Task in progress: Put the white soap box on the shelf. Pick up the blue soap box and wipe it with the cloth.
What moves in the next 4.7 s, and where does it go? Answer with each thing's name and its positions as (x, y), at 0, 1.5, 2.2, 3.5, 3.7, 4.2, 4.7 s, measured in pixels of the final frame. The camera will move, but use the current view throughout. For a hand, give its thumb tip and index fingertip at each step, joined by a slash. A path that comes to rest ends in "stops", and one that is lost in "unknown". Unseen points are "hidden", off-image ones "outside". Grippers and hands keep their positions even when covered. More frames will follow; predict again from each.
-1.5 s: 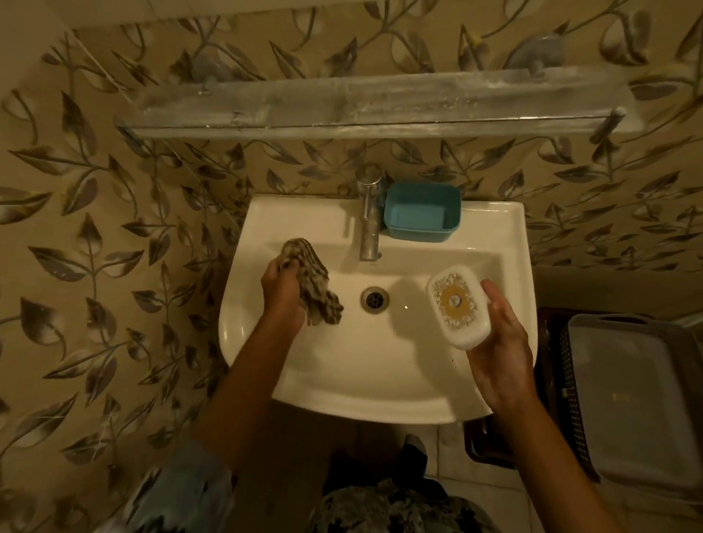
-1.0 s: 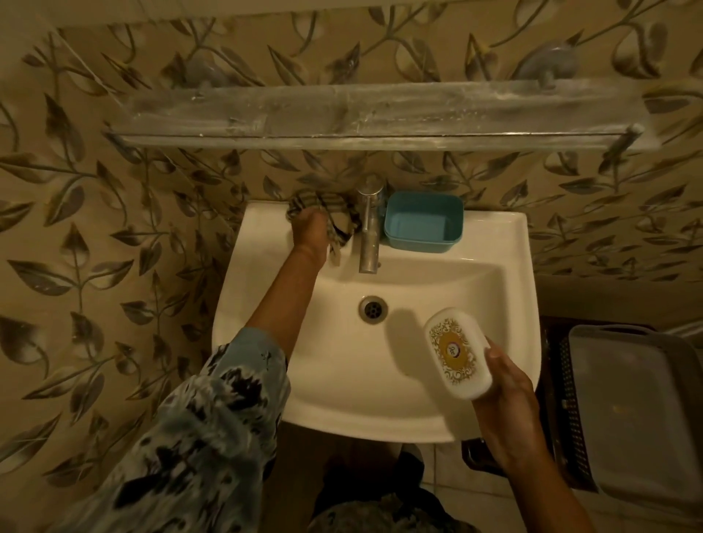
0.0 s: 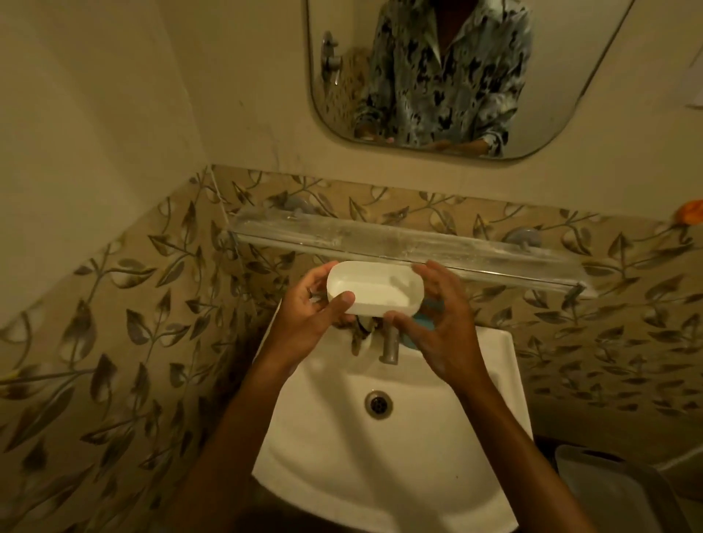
white soap box: (376, 288) (363, 236) stops
blue soap box: (415, 330) (415, 330) (429, 329) (448, 443) (443, 447) (441, 403) (442, 394)
checked cloth: (361, 331) (361, 331) (361, 331) (356, 318) (350, 318) (387, 357) (480, 397)
left hand: (351, 293)/(342, 265) (342, 233)/(333, 210) (324, 409)/(333, 404) (358, 310)/(325, 306) (341, 312)/(326, 314) (387, 344)/(376, 330) (483, 417)/(474, 368)
right hand: (387, 318)/(409, 271) (400, 247)/(412, 225) (440, 352)/(439, 327) (454, 461)/(458, 429) (459, 442)/(454, 426) (481, 402)/(476, 414) (489, 397)/(480, 411)

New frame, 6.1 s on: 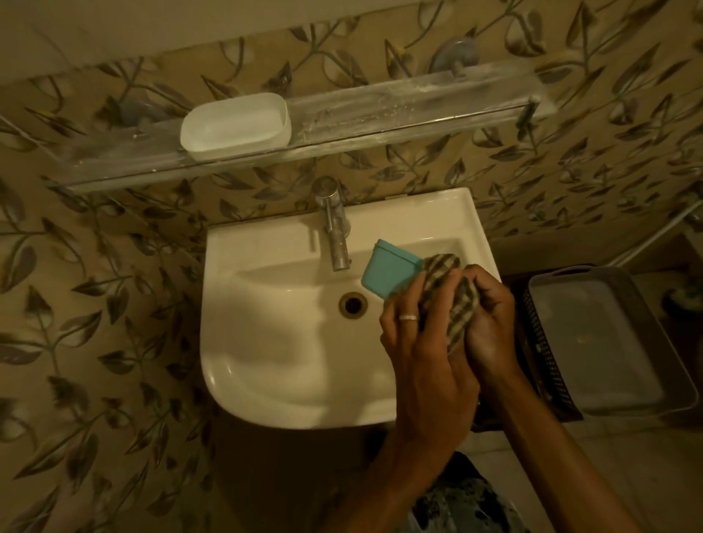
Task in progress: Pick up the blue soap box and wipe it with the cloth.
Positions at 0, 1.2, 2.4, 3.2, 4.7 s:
blue soap box: (395, 273) (422, 298) (403, 282) (425, 309) (403, 303)
checked cloth: (448, 295) (384, 355) (440, 336) (376, 315) (441, 363)
left hand: (457, 322)/(452, 269) (375, 320)/(380, 297) (438, 340)/(451, 286) (368, 314)/(370, 263) (429, 361)/(455, 311)
right hand: (445, 282)/(442, 298) (470, 302)/(457, 308) (460, 270)/(437, 285) (480, 273)/(454, 313) (478, 300)/(457, 339)

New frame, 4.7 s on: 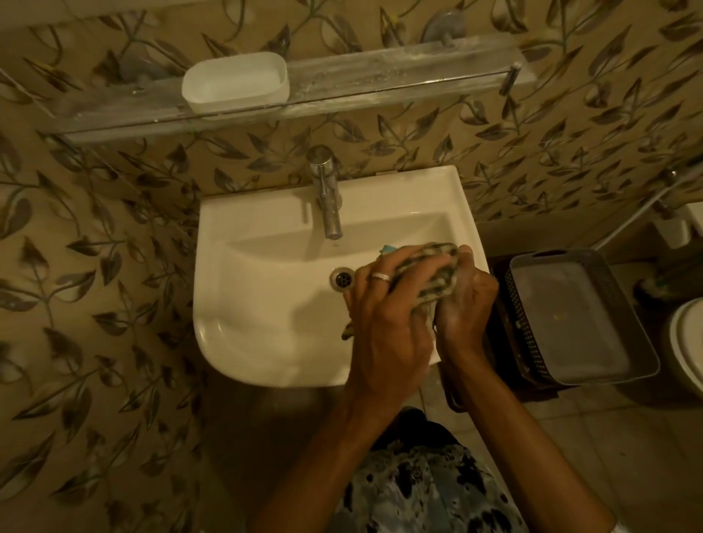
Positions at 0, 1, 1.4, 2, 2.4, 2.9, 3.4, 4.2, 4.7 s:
blue soap box: (392, 255) (440, 270) (429, 256) (400, 252) (376, 259) (392, 252) (395, 262) (406, 280) (407, 285)
checked cloth: (426, 275) (339, 298) (378, 334) (329, 278) (317, 244) (321, 249) (302, 233) (352, 244) (350, 248)
left hand: (415, 297)/(439, 250) (323, 288)/(327, 258) (362, 312)/(366, 298) (312, 267)/(305, 233) (308, 252)/(305, 201) (308, 247)/(312, 202) (294, 238)/(297, 194) (341, 272)/(346, 212) (341, 274)/(346, 220)
right hand: (461, 252)/(441, 286) (512, 236)/(457, 241) (500, 236)/(453, 217) (462, 235)/(435, 231) (416, 267)/(400, 264) (459, 230)/(417, 238) (454, 240)/(439, 265) (451, 248)/(436, 278) (450, 255)/(433, 280)

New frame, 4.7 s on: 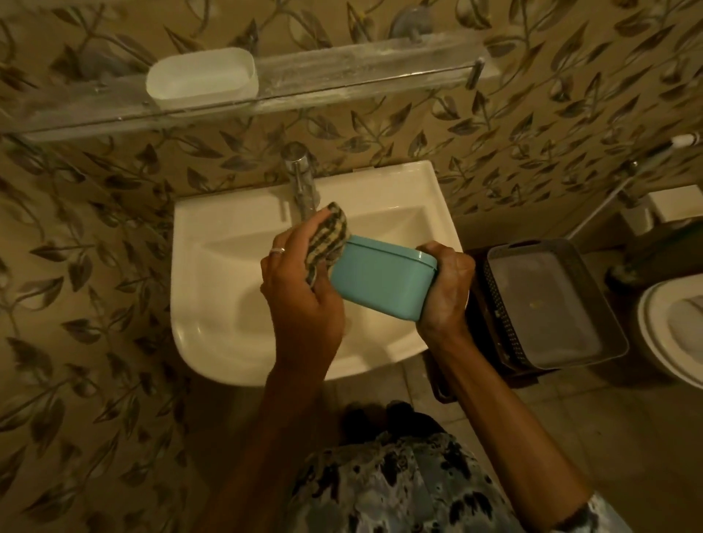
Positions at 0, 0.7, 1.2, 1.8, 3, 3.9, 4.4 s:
blue soap box: (383, 277) (382, 272) (400, 280) (416, 261) (407, 254) (392, 234) (401, 250)
checked cloth: (325, 242) (403, 259) (359, 245) (310, 258) (349, 261) (418, 264) (388, 258)
left hand: (317, 269)/(319, 214) (394, 283)/(414, 231) (349, 269)/(361, 212) (294, 247)/(300, 213) (346, 244)/(347, 210) (418, 281)/(440, 236) (379, 270)/(391, 225)
right hand: (424, 245)/(408, 271) (429, 245)/(413, 269) (435, 243)/(425, 271) (468, 241)/(454, 261) (455, 220)/(408, 223) (385, 258)/(395, 236) (437, 234)/(420, 249)

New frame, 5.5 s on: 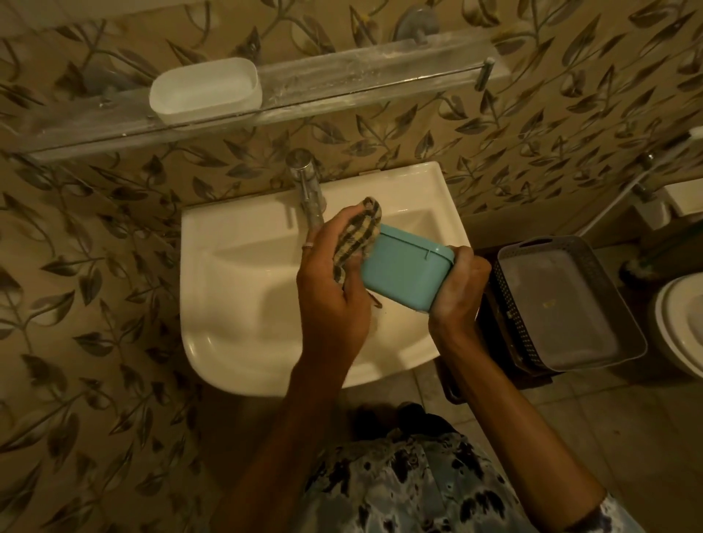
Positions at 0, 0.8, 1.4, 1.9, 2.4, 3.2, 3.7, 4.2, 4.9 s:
blue soap box: (405, 267) (417, 263) (408, 278) (404, 259) (400, 287) (402, 293) (400, 261) (397, 289) (386, 293)
checked cloth: (357, 238) (308, 279) (380, 253) (407, 313) (375, 259) (393, 250) (413, 305) (366, 260) (365, 240)
left hand: (349, 253)/(352, 209) (292, 256)/(291, 239) (383, 272)/(384, 224) (393, 327)/(416, 287) (355, 278)/(371, 227) (375, 268)/(394, 212) (403, 336)/(417, 275) (350, 269)/(357, 221) (351, 251)/(356, 207)
right hand: (455, 249)/(432, 271) (456, 244)/(415, 250) (438, 244)/(406, 248) (445, 235)/(412, 244) (424, 254)/(397, 260) (424, 258)/(394, 263) (442, 249)/(404, 258) (429, 258)/(399, 263) (412, 263)/(382, 276)

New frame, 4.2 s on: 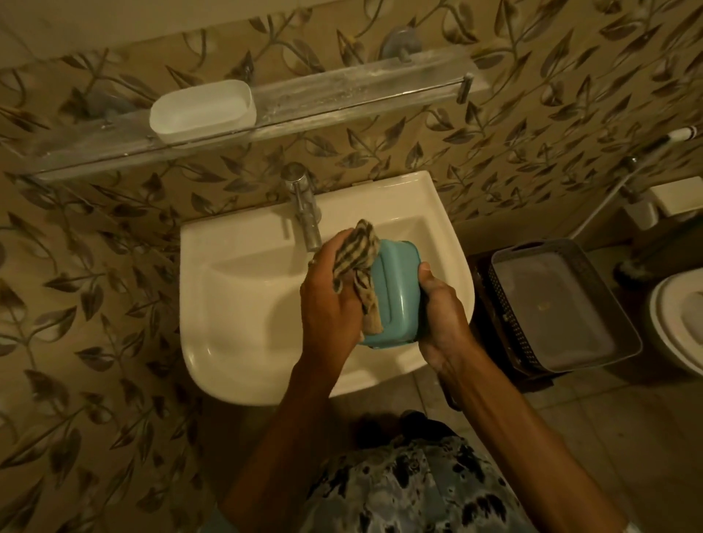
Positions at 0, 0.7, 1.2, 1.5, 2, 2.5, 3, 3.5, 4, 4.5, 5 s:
blue soap box: (390, 293) (380, 298) (387, 275) (366, 286) (366, 309) (368, 290) (372, 299) (366, 306) (372, 309) (402, 318) (424, 317)
checked cloth: (358, 266) (356, 247) (299, 308) (309, 325) (307, 330) (290, 300) (338, 280) (364, 297) (397, 316) (407, 309) (422, 314)
left hand: (343, 275)/(348, 229) (343, 258)/(347, 216) (292, 267)/(283, 242) (331, 301)/(310, 267) (319, 324)/(317, 277) (272, 274)/(281, 243) (365, 279)/(336, 250) (375, 306)/(359, 281) (402, 327)/(418, 306) (401, 324)/(403, 292) (424, 328)/(415, 312)
right hand: (420, 263)/(391, 268) (403, 268)/(375, 282) (390, 313)/(368, 285) (390, 324)/(359, 306) (395, 283)/(417, 254) (392, 272)/(386, 266) (391, 279)/(384, 261) (389, 291)/(381, 278) (407, 281)/(387, 284) (438, 305)/(419, 288) (455, 302)/(442, 278)

